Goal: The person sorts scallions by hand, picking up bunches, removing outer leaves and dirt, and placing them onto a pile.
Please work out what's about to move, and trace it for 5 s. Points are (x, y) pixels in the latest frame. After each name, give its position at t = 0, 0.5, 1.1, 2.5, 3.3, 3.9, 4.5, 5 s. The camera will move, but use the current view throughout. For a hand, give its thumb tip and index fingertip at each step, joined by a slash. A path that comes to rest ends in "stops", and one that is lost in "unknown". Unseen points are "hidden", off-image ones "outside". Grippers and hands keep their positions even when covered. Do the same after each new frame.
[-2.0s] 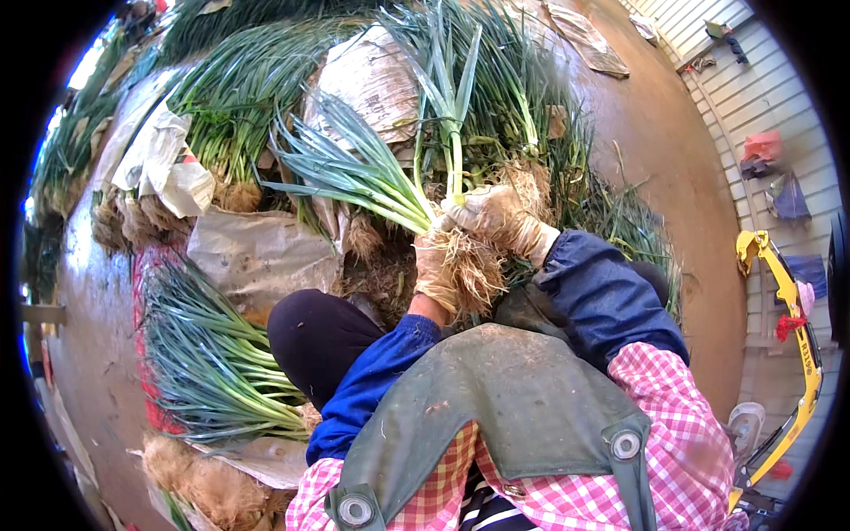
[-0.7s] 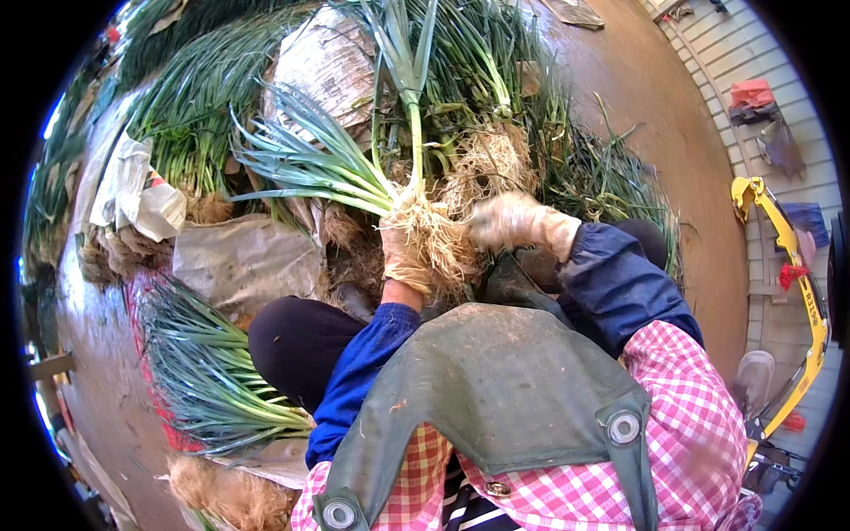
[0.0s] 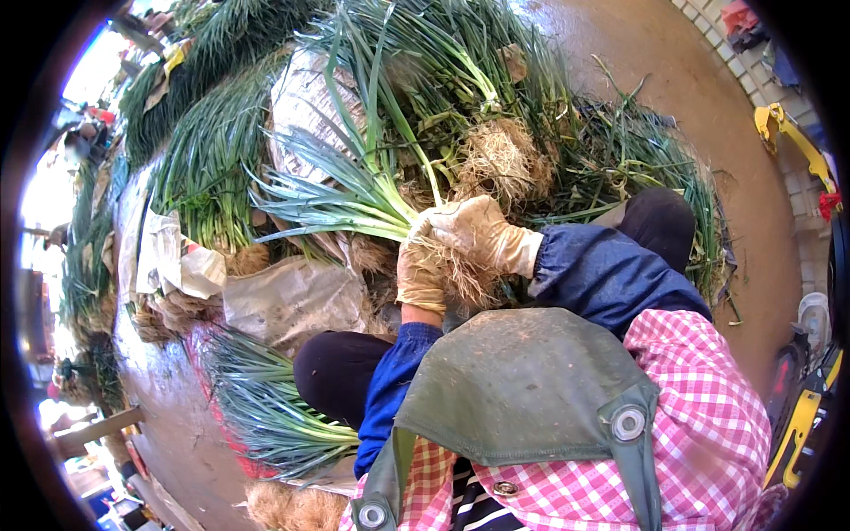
large bunch of scallions: (379, 206) (364, 209) (298, 238) hidden hidden hidden hidden hidden
left hand: (427, 218)/(442, 208) (421, 220)/(426, 216) (328, 348)/(326, 319) unknown
right hand: (434, 230)/(431, 221) (441, 177)/(448, 152) (510, 21)/(508, 24) unknown

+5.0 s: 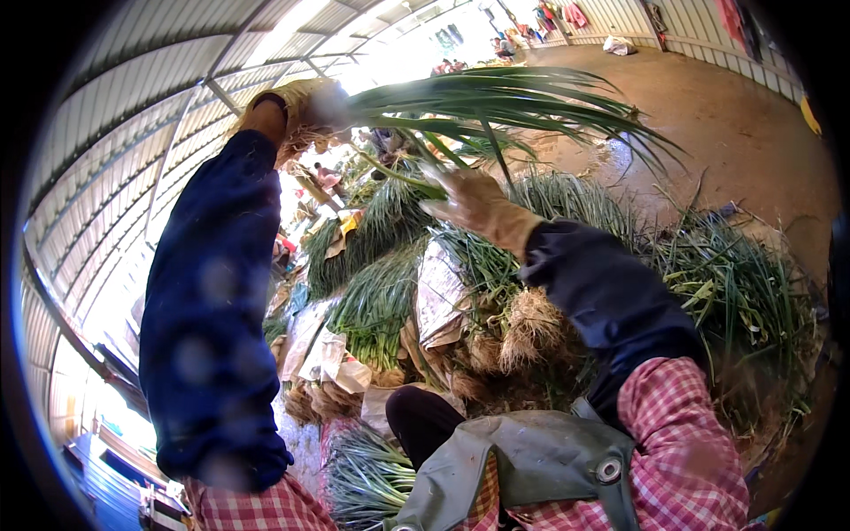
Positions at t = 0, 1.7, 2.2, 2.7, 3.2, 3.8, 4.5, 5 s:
large bunch of scallions: (445, 101) (399, 184) (456, 157) (461, 163) (447, 192) (436, 217) (431, 260) (441, 251)
left hand: (345, 130)/(342, 110) (336, 190)/(326, 175) (364, 239)/(377, 237) (391, 293)/(407, 314) (373, 247)/(359, 240) (378, 253)/(370, 250) (387, 272)/(392, 274) (359, 277)/(361, 270)
right hand: (442, 200)/(446, 161) (384, 205)/(389, 194) (421, 162)/(420, 156) (424, 168)/(420, 161) (422, 198)/(411, 192) (416, 225)/(407, 218) (419, 261)/(401, 251) (442, 242)/(433, 239)

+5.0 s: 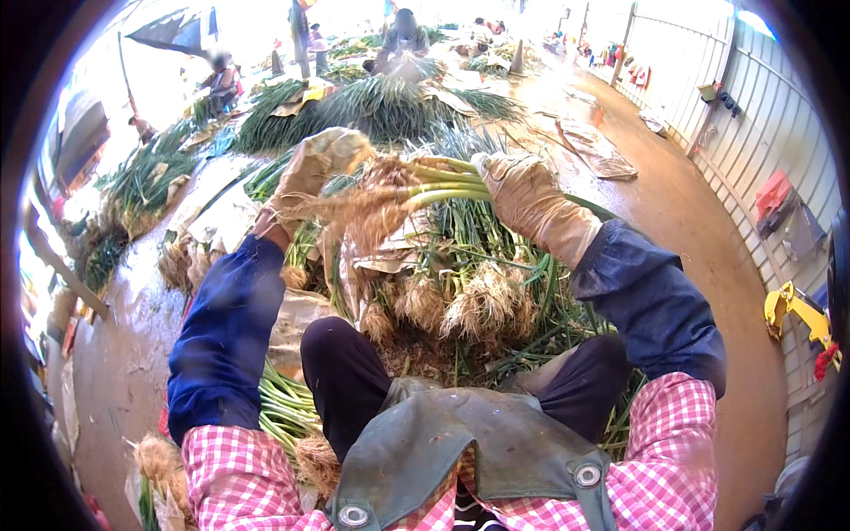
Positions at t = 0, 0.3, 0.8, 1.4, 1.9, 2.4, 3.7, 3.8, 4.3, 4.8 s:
large bunch of scallions: (485, 186) (473, 201) (530, 197) (494, 198) (478, 197) (465, 190) (445, 197) (443, 195) (461, 205) (395, 234)
left hand: (363, 153)/(367, 145) (396, 175)/(390, 181) (393, 213)/(384, 212) (429, 119)/(404, 114) (385, 141)/(371, 123) (290, 139)/(290, 130) (377, 162)/(365, 149) (378, 160)/(368, 148) (368, 266)/(365, 249) (344, 179)/(341, 171)
right hand: (494, 179)/(483, 168) (485, 197)/(468, 177) (506, 172)/(490, 170) (456, 187)/(451, 182) (436, 182)/(433, 177) (433, 179)/(440, 171) (417, 179)/(411, 181) (408, 183)/(401, 182) (430, 187)/(421, 190) (371, 219)/(361, 224)

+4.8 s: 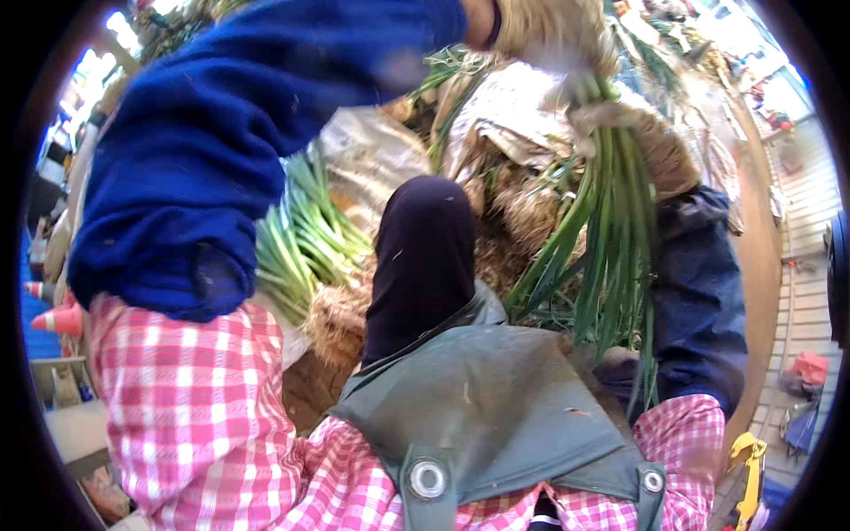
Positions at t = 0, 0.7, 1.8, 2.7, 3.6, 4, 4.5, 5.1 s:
large bunch of scallions: (608, 153) (114, 103) hidden hidden hidden hidden hidden hidden
small bunch of scallions: hidden hidden (643, 213) (609, 196) (607, 167) (590, 163) (617, 174) (612, 193)
left hand: (579, 51)/(578, 40) (331, 296)/(324, 296) (331, 136)/(327, 121) (582, 226)/(591, 231) (571, 192)/(584, 203) (563, 192)/(571, 196) (585, 221)/(591, 189) (571, 212)/(578, 216)
right hand: (602, 121)/(575, 113) (637, 204)/(624, 199) (632, 223)/(637, 229) (567, 246)/(563, 240) (598, 170)/(582, 168) (614, 206)/(600, 198) (628, 166)/(630, 170) (629, 180)/(621, 180)

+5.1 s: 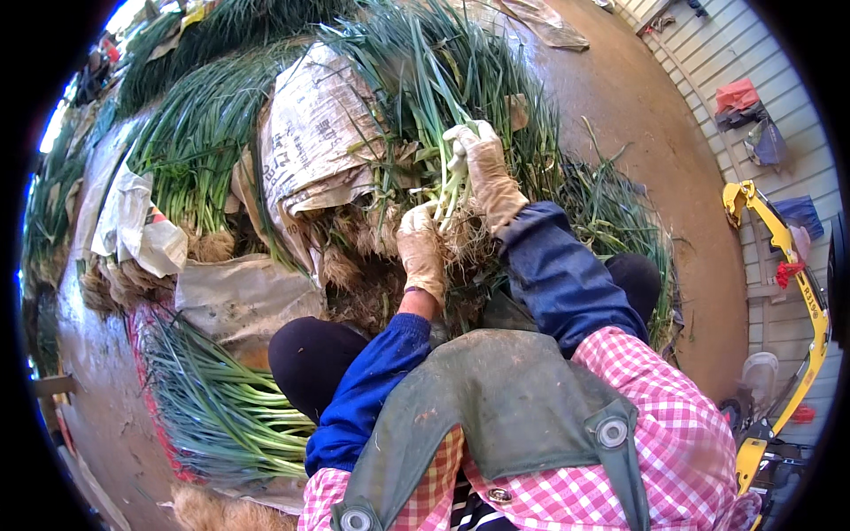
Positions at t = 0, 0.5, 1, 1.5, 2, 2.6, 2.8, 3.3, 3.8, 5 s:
small bunch of scallions: (449, 153) (449, 173) (435, 175) (437, 167) (465, 159) (417, 139) (372, 131) (369, 147) (425, 166) (435, 172)
left hand: (427, 208)/(436, 203) (424, 213)/(431, 206) (434, 216)/(451, 205) (437, 202)/(445, 202) (449, 217)/(454, 210) (432, 186)/(436, 173) (403, 175)/(409, 160) (391, 195)/(395, 183) (426, 210)/(438, 212) (455, 224)/(447, 206)
right hand: (455, 126)/(447, 132) (433, 216)/(431, 225) (420, 244)/(418, 262) (489, 177)/(461, 181) (455, 183)/(446, 186) (706, 278)/(719, 274) (632, 208)/(637, 197) (496, 127)/(498, 128) (447, 239)/(453, 202) (433, 152)/(441, 150)

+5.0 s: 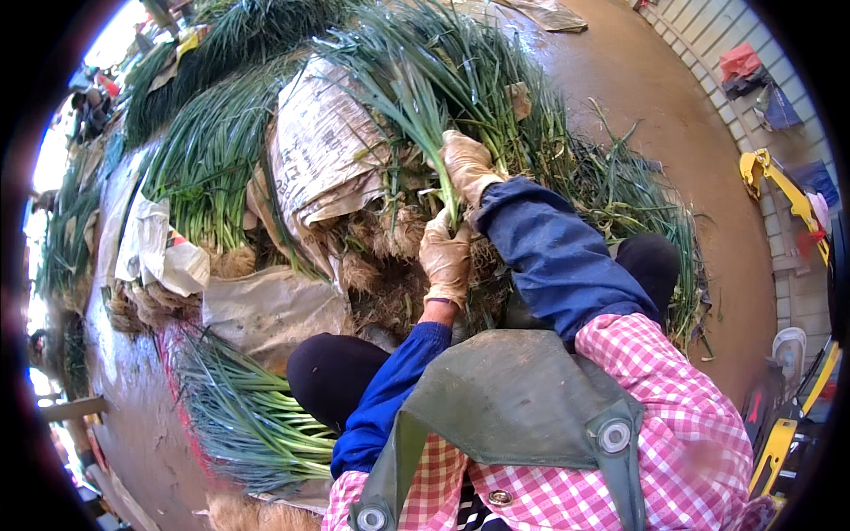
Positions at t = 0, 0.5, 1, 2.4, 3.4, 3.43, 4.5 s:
small bunch of scallions: (441, 173) (444, 181) (435, 180) (417, 187) (439, 185) (432, 188) (394, 167)
left hand: (466, 222)/(455, 205) (474, 225)/(474, 220) (451, 226)/(450, 219) (420, 225)/(433, 225) (437, 239)/(457, 245) (436, 241)/(457, 245) (453, 248)/(460, 240)
right hand: (437, 153)/(446, 150) (448, 147)/(462, 134) (516, 145)/(494, 154) (460, 166)/(457, 166) (445, 221)/(444, 226) (441, 223)/(445, 226) (334, 224)/(330, 196)

